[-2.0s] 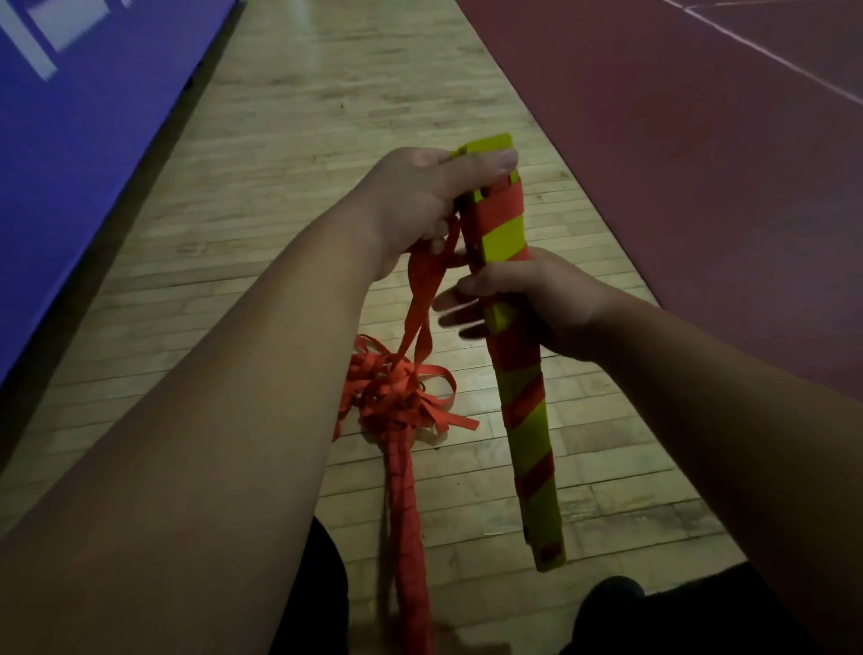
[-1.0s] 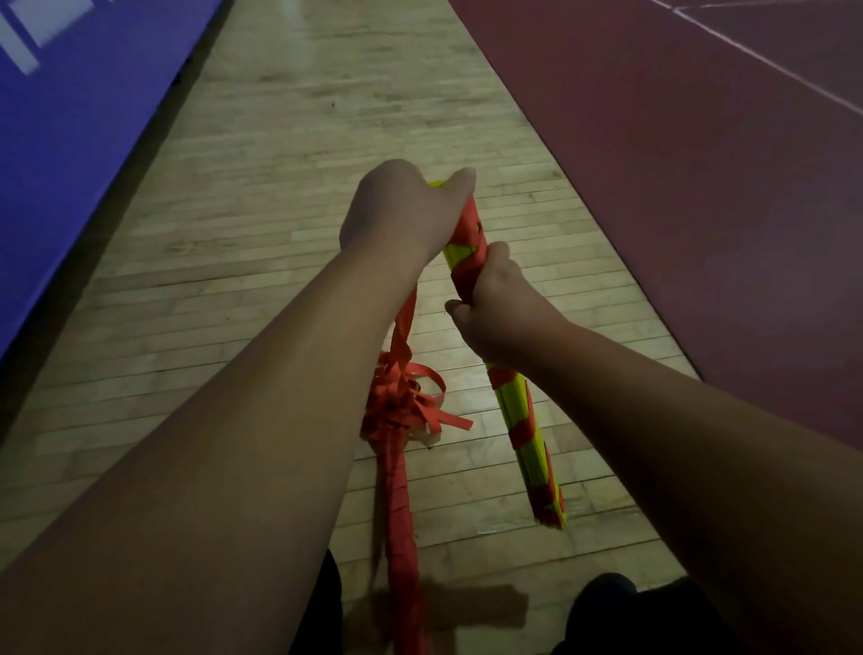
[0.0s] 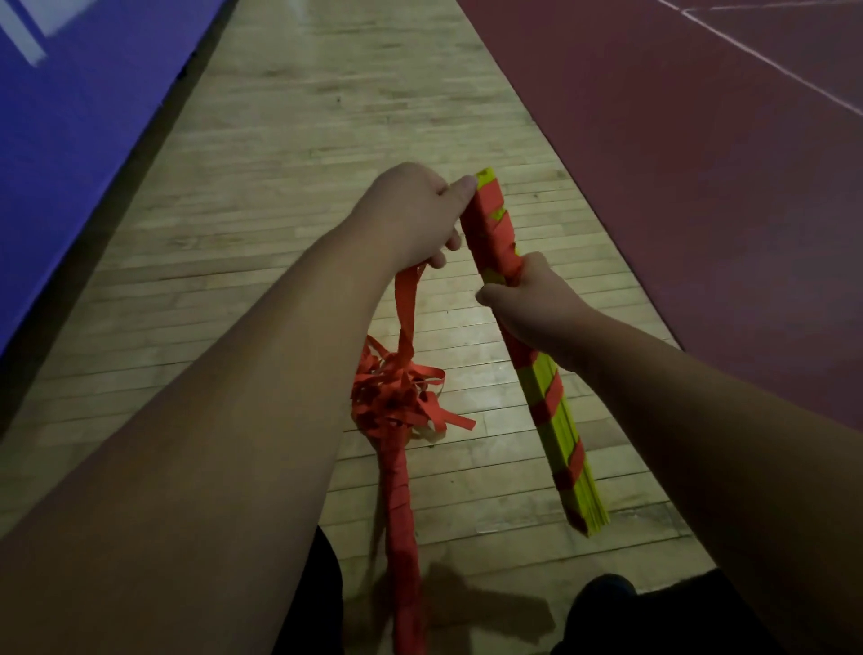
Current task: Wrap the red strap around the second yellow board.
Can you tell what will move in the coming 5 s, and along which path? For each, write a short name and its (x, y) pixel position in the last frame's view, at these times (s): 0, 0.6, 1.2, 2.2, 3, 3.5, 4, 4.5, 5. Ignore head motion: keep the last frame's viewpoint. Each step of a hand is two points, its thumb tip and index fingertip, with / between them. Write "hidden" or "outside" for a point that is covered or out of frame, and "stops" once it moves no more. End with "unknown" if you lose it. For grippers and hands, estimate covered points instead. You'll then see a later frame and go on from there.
yellow slat board bundle: (530, 351) (534, 362) (502, 351) (517, 355) (501, 354) (493, 330) (524, 351) (518, 363) (497, 322)
red strap: (406, 331) (421, 333) (407, 324) (406, 334) (411, 335) (414, 312) (407, 323) (409, 335) (412, 319)
left hand: (470, 170)/(459, 217) (446, 205)/(460, 235) (477, 144)/(449, 189) (442, 146)/(438, 214) (465, 180)/(430, 218) (457, 129)/(456, 172) (448, 190)/(444, 237) (459, 197)/(444, 249) (474, 139)/(451, 192)
right hand: (477, 292)/(501, 277) (477, 312)/(506, 282) (444, 309)/(471, 256) (451, 279)/(468, 289) (458, 314)/(479, 272) (446, 276)/(426, 292) (455, 294)/(479, 298) (456, 275)/(481, 295) (457, 268)/(451, 290)

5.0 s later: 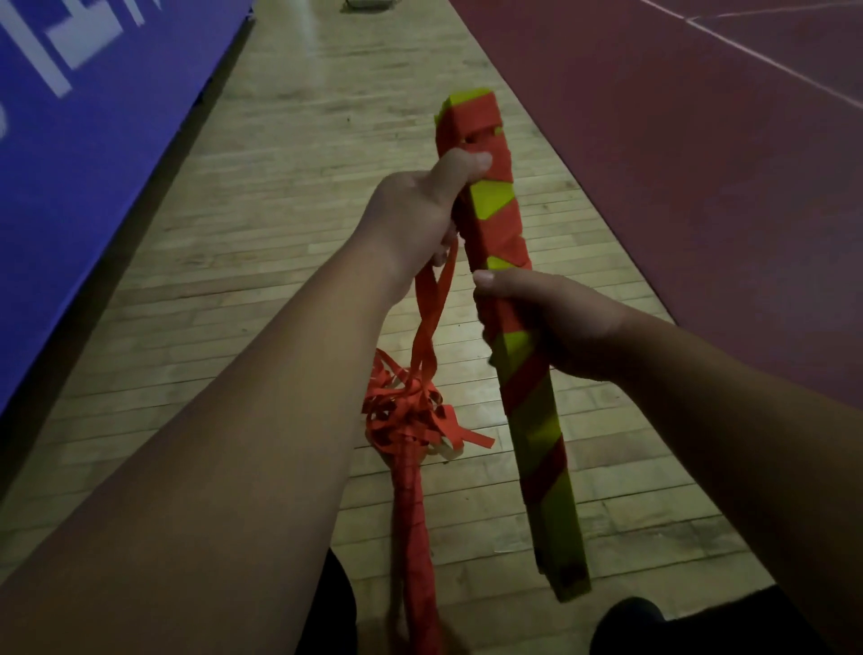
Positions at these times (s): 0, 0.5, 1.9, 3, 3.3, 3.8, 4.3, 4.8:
yellow slat board bundle: (511, 340) (528, 359) (506, 360) (529, 345) (502, 329) (510, 339) (522, 323) (507, 349)
red strap: (425, 338) (424, 343) (420, 347) (428, 340) (425, 329) (406, 329) (396, 352) (393, 356)
left hand: (483, 158)/(462, 210) (489, 175)/(478, 232) (480, 179)/(463, 227) (496, 187)/(477, 240) (479, 179)/(462, 213) (439, 119)/(429, 190) (460, 156)/(447, 220) (383, 82)/(406, 194)
right hand: (469, 287)/(463, 307) (467, 303)/(474, 317) (462, 312)/(475, 288) (452, 283)/(495, 300) (452, 299)/(467, 274) (442, 259)/(439, 296) (450, 285)/(493, 273) (430, 276)/(422, 305)

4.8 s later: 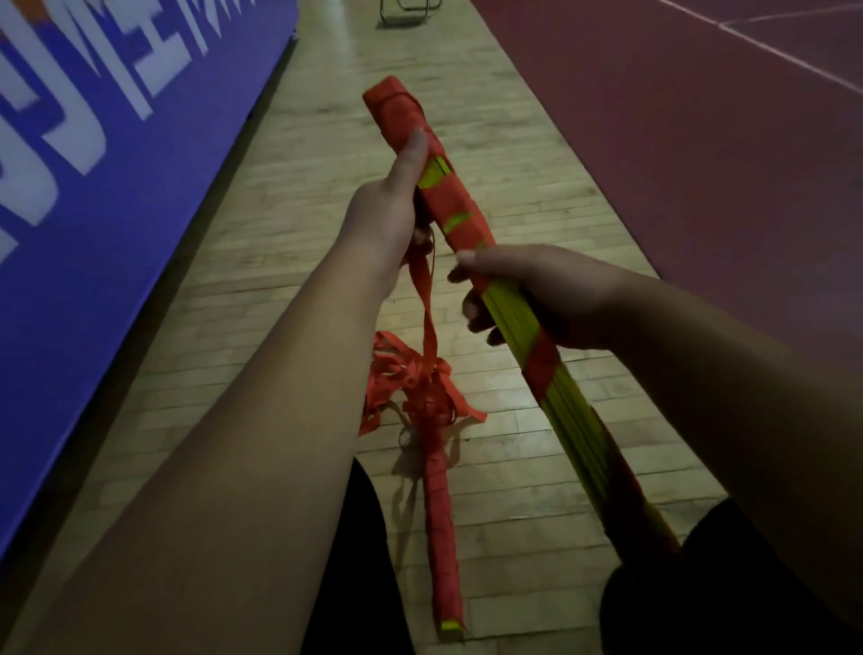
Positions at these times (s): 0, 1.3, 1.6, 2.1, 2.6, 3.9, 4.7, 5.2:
yellow slat board bundle: (512, 317) (492, 302) (497, 296) (513, 299) (514, 311) (519, 303) (507, 320) (518, 319)
red strap: (429, 324) (417, 345) (423, 333) (414, 323) (422, 323) (427, 319) (443, 333) (446, 338)
left hand: (428, 131)/(441, 206) (438, 186)/(430, 232) (433, 155)/(436, 207) (448, 177)/(435, 230) (458, 194)/(442, 236) (454, 205)/(450, 215) (468, 186)/(471, 223) (487, 218)/(469, 264)
right hand: (458, 262)/(451, 286) (439, 300)/(475, 264) (452, 267)/(444, 287) (463, 290)/(470, 292) (462, 291)/(485, 277) (486, 291)/(471, 283) (466, 273)/(463, 298) (462, 306)/(498, 319)

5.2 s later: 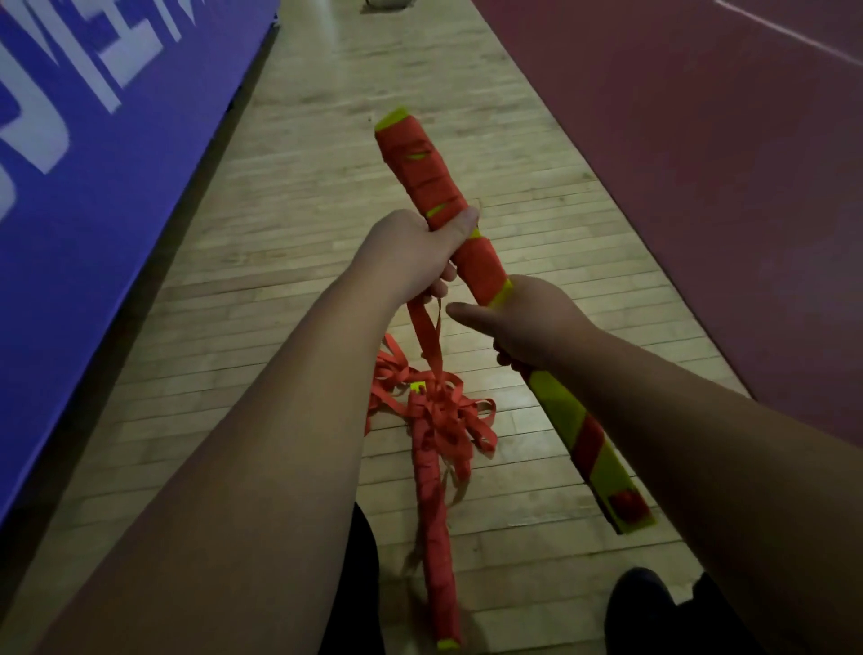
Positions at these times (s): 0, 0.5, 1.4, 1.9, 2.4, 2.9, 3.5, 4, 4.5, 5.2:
yellow slat board bundle: (510, 321) (505, 318) (503, 298) (496, 290) (495, 302) (505, 323) (493, 306) (496, 316) (497, 298) (512, 294)
left hand: (471, 208)/(453, 261) (433, 142)/(434, 212) (433, 171)/(441, 235) (453, 170)/(435, 224) (438, 169)/(430, 219) (443, 214)/(441, 252) (422, 240)/(440, 249) (470, 224)/(457, 254) (441, 164)/(441, 220) (460, 204)/(456, 249)
right hand: (446, 309)/(488, 321) (462, 253)/(444, 275) (469, 274)/(474, 278) (457, 277)/(469, 271) (455, 277)/(455, 284) (445, 305)/(481, 298) (450, 278)/(473, 288) (454, 312)/(483, 282) (455, 257)/(456, 275) (479, 286)/(489, 274)

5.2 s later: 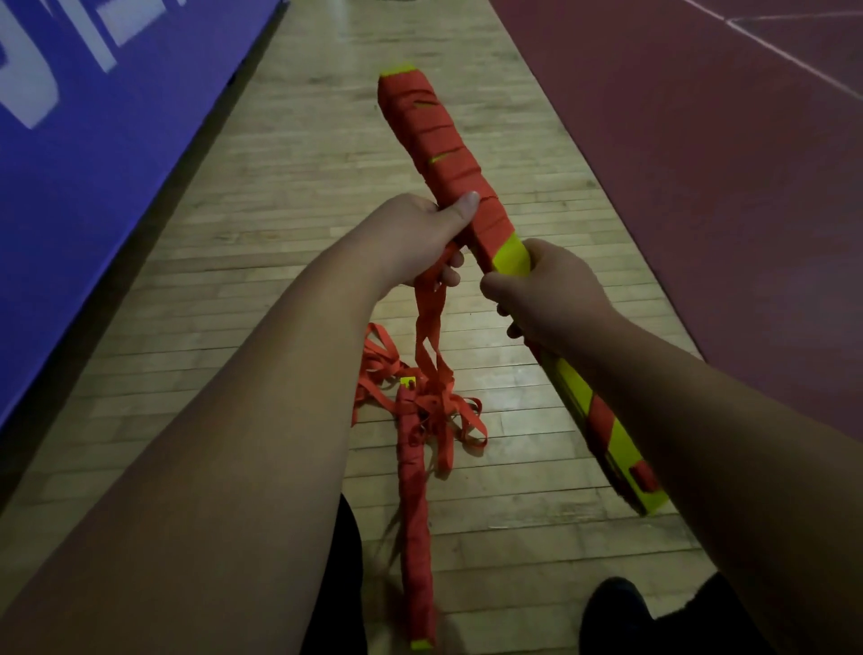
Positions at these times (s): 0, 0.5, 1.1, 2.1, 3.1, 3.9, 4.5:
yellow slat board bundle: (520, 292) (513, 288) (496, 288) (509, 287) (533, 309) (504, 315) (503, 301)
red strap: (427, 340) (435, 334) (431, 329) (449, 327) (435, 338) (435, 343) (446, 337)
left hand: (475, 194)/(465, 241) (475, 191)/(467, 238) (490, 171)/(463, 224) (486, 150)/(472, 204) (483, 188)/(471, 251) (475, 219)/(464, 263) (468, 217)/(458, 244)
right hand: (487, 281)/(498, 269) (457, 291)/(501, 270) (459, 268)/(463, 249) (485, 220)/(456, 264) (477, 272)/(497, 300) (465, 298)/(482, 288) (462, 287)/(491, 270)

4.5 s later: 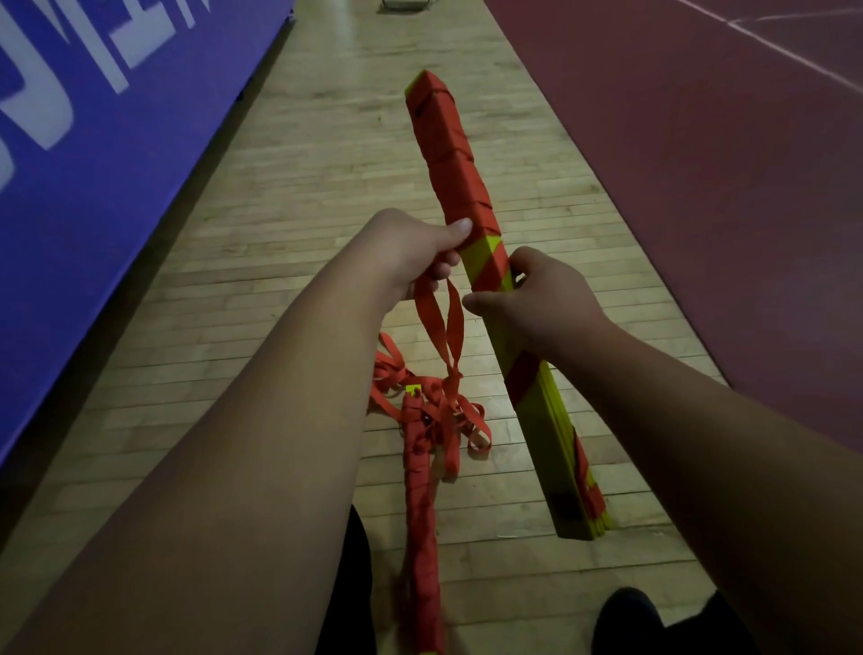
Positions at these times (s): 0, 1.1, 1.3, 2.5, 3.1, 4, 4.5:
yellow slat board bundle: (503, 308) (504, 280) (509, 299) (502, 311) (519, 317) (542, 305) (541, 325)
red strap: (446, 344) (451, 335) (436, 342) (441, 352) (467, 342) (469, 394) (461, 395)
left hand: (467, 225)/(457, 252) (481, 153)/(476, 227) (469, 181)/(465, 241) (503, 206)/(467, 264) (530, 219)/(517, 272) (554, 349)/(521, 326) (564, 348)/(529, 334)
right hand: (461, 294)/(491, 277) (475, 257)/(466, 279) (471, 273)/(480, 284) (460, 308)/(500, 285) (558, 170)/(531, 212) (528, 225)/(545, 244) (561, 208)/(585, 241)

